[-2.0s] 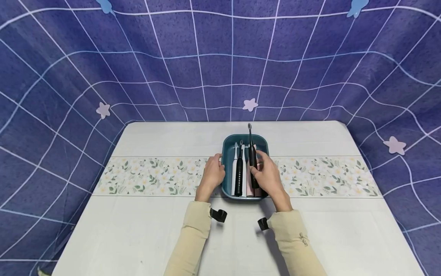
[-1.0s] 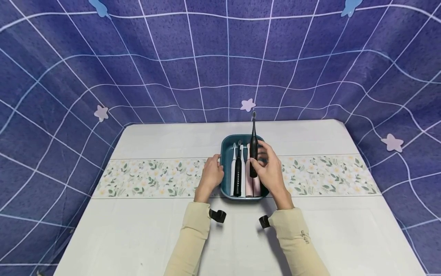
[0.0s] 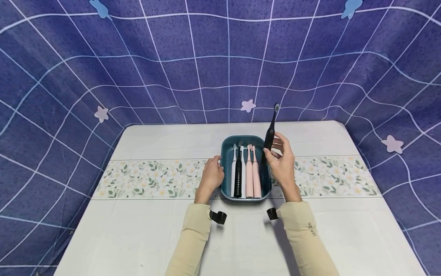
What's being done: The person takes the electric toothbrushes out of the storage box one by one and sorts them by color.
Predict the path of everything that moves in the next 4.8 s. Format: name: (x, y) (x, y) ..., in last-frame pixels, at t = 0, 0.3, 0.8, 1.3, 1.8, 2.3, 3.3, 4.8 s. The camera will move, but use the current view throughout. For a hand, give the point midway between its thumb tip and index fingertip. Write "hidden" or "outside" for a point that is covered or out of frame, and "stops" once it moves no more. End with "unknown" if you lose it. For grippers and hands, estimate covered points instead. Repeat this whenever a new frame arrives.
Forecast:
black electric toothbrush: (269, 137) (276, 136) (281, 134) (283, 137) (283, 138) (280, 139) stops
right hand: (266, 141) (271, 139) (278, 138) (279, 139) (279, 140) (276, 140) (276, 143) (264, 151)

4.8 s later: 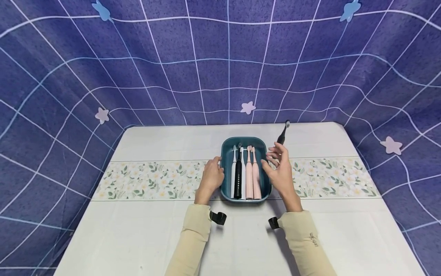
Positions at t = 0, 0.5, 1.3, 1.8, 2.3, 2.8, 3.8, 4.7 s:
black electric toothbrush: (238, 173) (238, 173) (236, 174) (235, 173) (234, 172) (235, 172) (250, 156) (270, 149)
right hand: (265, 152) (248, 161) (233, 173) (229, 174) (229, 171) (231, 169) (246, 157) (266, 152)

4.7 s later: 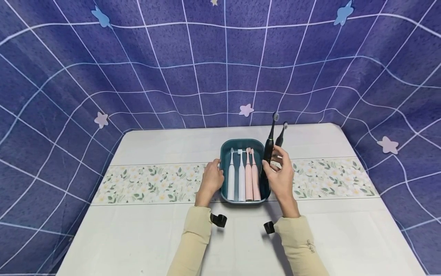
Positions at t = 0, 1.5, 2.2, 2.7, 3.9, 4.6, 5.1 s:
black electric toothbrush: (268, 150) (292, 143) stops
right hand: (265, 154) (289, 146) (286, 147) (286, 148) (289, 154) (247, 158) (232, 166)

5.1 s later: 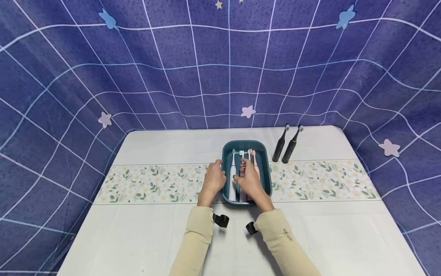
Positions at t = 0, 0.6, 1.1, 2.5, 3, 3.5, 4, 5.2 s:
white electric toothbrush: (232, 176) (232, 174) (232, 174) (232, 173) (236, 169) (240, 162) (245, 157) (280, 148)
right hand: (234, 167) (228, 169) (226, 169) (227, 168) (232, 161) (236, 156) (241, 153) (277, 147)

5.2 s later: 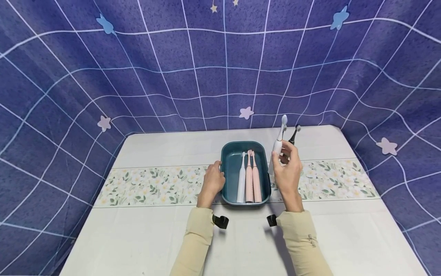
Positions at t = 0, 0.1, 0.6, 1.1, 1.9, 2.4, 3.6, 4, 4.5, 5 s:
white electric toothbrush: (277, 148) (279, 150) (281, 156) (281, 159) (279, 160) stops
right hand: (275, 147) (277, 147) (280, 152) (278, 157) (277, 159) (279, 159) (248, 165) (238, 170) (232, 173) (229, 177)

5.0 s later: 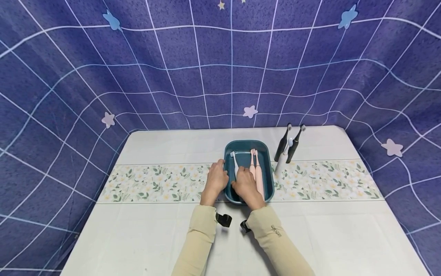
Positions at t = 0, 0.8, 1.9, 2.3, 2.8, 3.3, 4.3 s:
white electric toothbrush: (238, 176) (239, 171) (247, 159) (258, 160) (278, 163) (297, 162) (295, 161)
right hand: (232, 176) (233, 170) (243, 158) (253, 159) (276, 162) (294, 163) (292, 161)

